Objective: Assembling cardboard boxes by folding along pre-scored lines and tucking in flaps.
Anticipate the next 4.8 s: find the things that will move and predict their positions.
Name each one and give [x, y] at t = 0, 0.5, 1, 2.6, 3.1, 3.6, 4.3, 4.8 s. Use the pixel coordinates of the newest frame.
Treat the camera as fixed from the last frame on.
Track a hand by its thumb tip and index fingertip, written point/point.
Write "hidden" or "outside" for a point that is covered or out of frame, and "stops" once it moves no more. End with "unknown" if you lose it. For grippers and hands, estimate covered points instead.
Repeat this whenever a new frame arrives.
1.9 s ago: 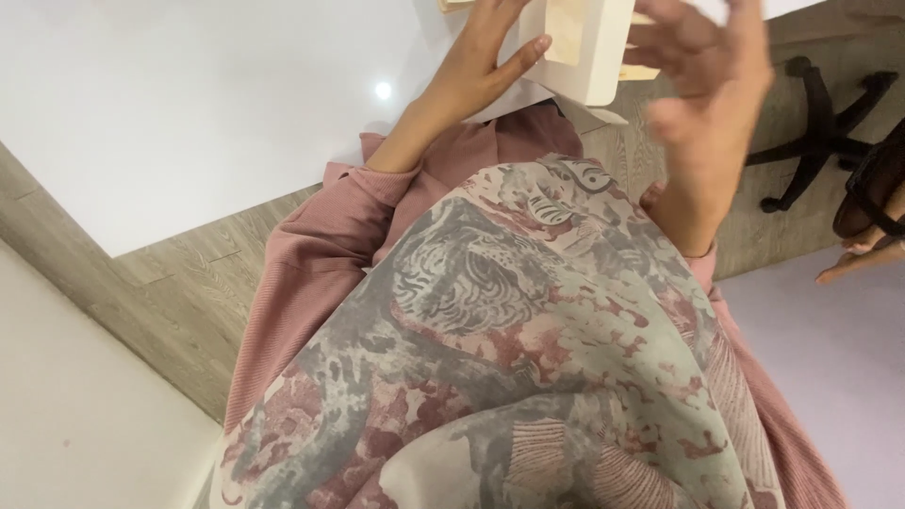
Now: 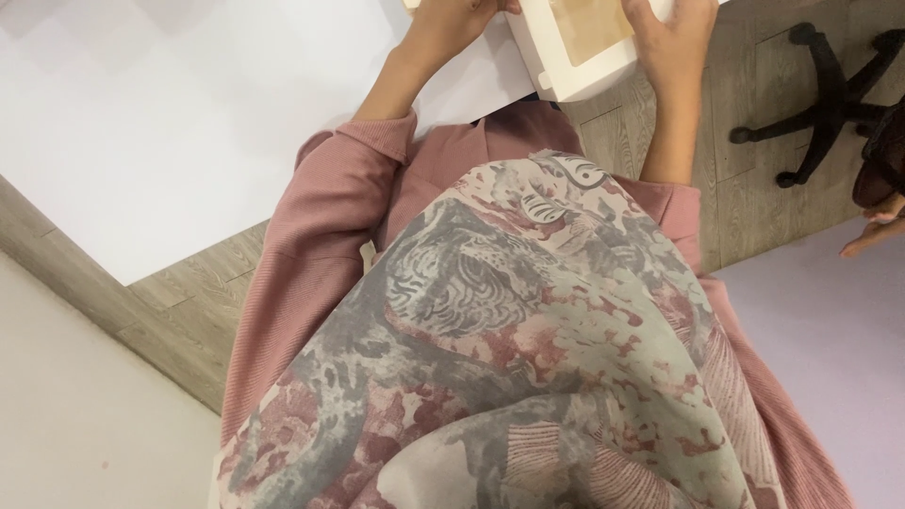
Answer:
white cardboard window box: hidden hidden [584, 31] [582, 39] [562, 38] [540, 37] [572, 49] [557, 45]

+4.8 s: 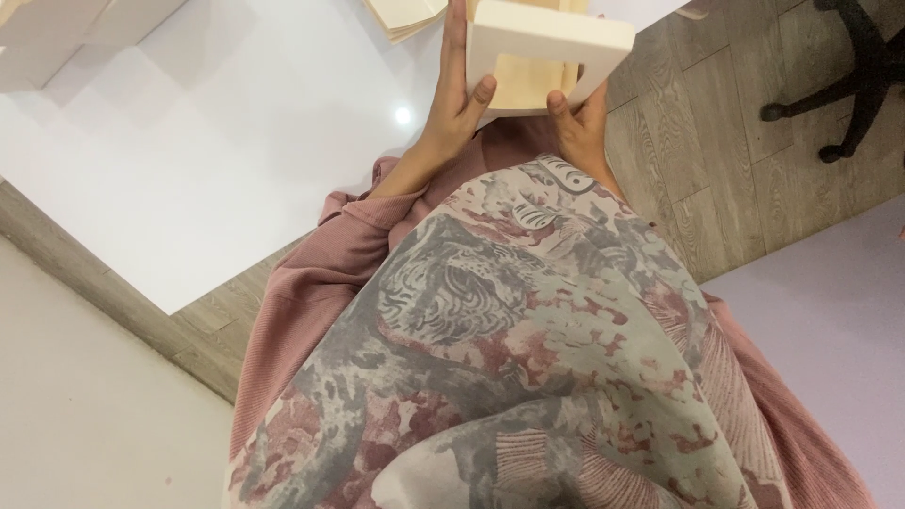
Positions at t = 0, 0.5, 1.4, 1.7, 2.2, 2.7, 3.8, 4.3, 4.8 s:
white cardboard window box: [537, 54] [533, 47] [482, 105] [470, 96] [543, 50] [531, 50] [481, 70] [486, 52] [488, 46]
left hand: [493, 74]/[461, 2] [486, 36]/outside [479, 115]/[452, 42] [471, 112]/[462, 58] [513, 77]/outside [436, 63]/outside [492, 9]/[446, 53] [494, 42]/[465, 91] [508, 49]/[528, 53]
right hand: [555, 94]/[579, 49] [564, 64]/[572, 28] [547, 178]/[570, 133] [540, 174]/[553, 153] [564, 65]/[600, 18] [557, 106]/[615, 23] [496, 131]/[499, 100] [501, 129]/[502, 78] [491, 130]/[514, 56]

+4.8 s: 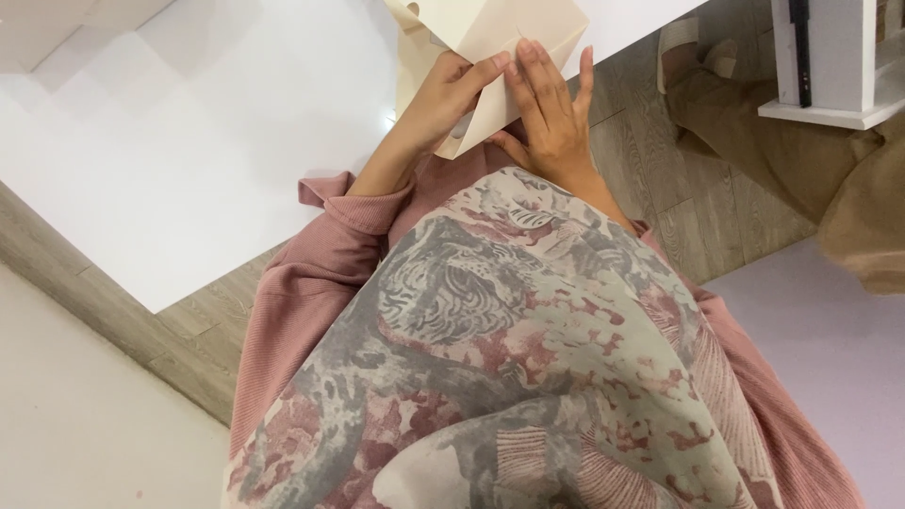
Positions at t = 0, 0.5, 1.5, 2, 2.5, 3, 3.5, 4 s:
white cardboard window box: [484, 54] [494, 57] [552, 57] [547, 41] [515, 57] [513, 100] [522, 107] [521, 101]
left hand: [504, 57]/[523, 61] [509, 84]/[467, 106] [508, 60]/outside [530, 25]/outside outside [500, 46]/[510, 28] [505, 50]/[520, 46] [479, 38]/[509, 39]
right hand: [486, 136]/[509, 63] [480, 159]/[539, 32] [641, 42]/outside [586, 74]/[642, 4] [541, 39]/[559, 32] [537, 66]/[562, 72] [531, 69]/[558, 81] [586, 65]/[602, 42]

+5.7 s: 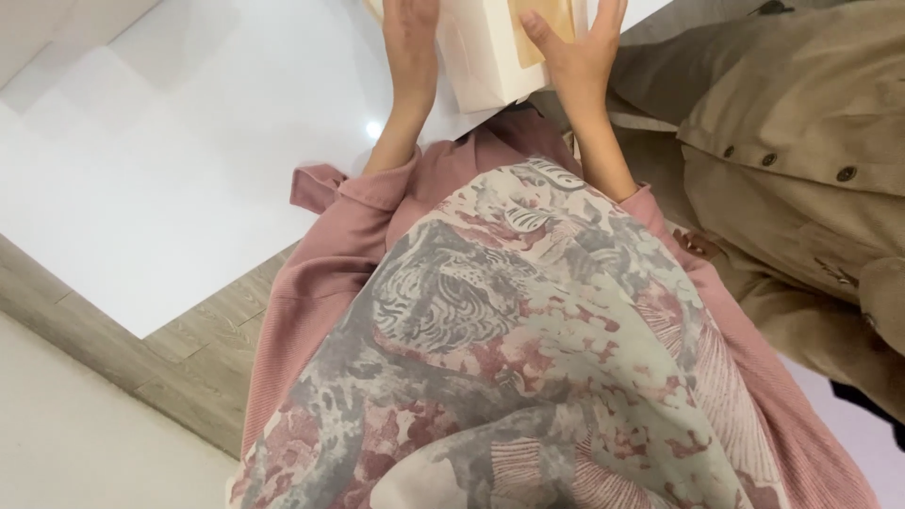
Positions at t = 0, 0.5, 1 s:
white cardboard window box: [506, 42] [496, 23] [503, 10]

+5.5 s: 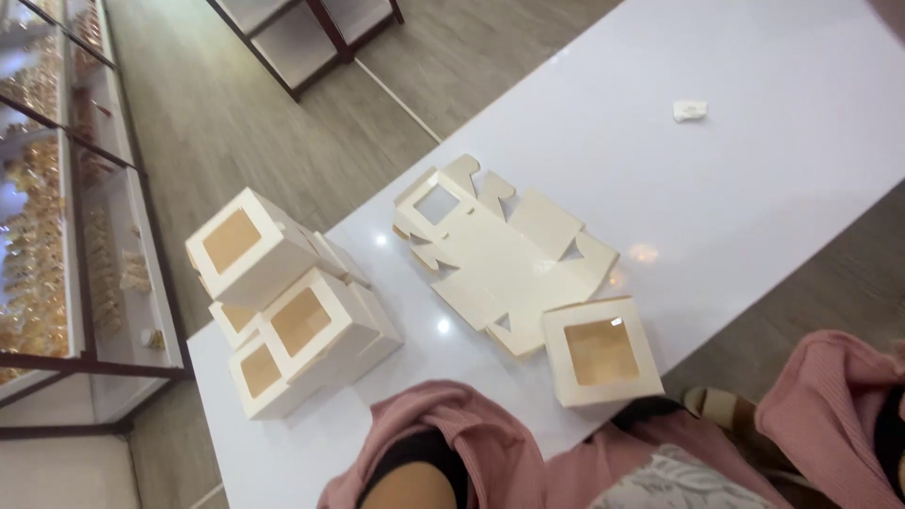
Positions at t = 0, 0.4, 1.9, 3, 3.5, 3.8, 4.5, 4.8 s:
white cardboard window box: [601, 353] [601, 353] [601, 353] [601, 353] [601, 353] [601, 353] [615, 333] [613, 331]

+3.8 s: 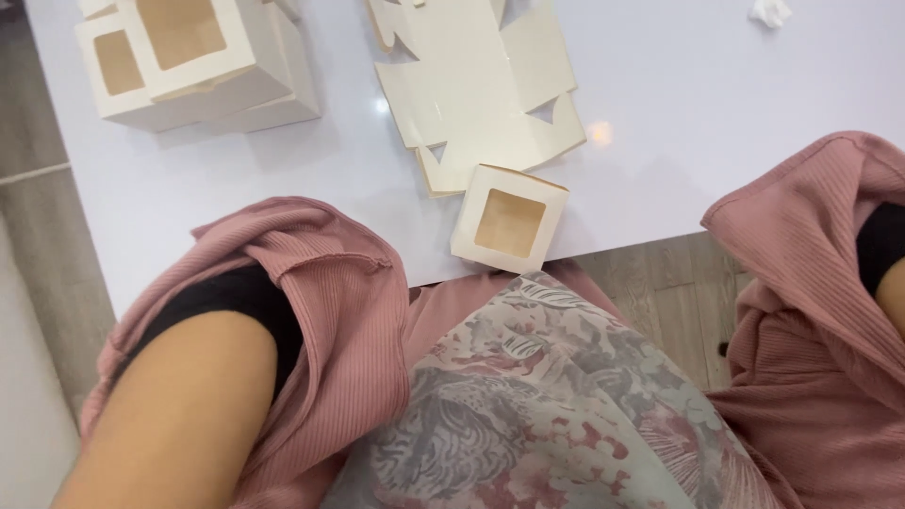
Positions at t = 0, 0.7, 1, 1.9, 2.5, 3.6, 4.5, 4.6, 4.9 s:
white cardboard window box: [509, 222] [535, 236] [535, 236] [358, 219] [318, 219] [212, 191] [232, 138] stops
flat cardboard box blank: [477, 78] [477, 78] [477, 78] [477, 78] [477, 78] [477, 78] [510, 49] [517, 52] [579, 60]

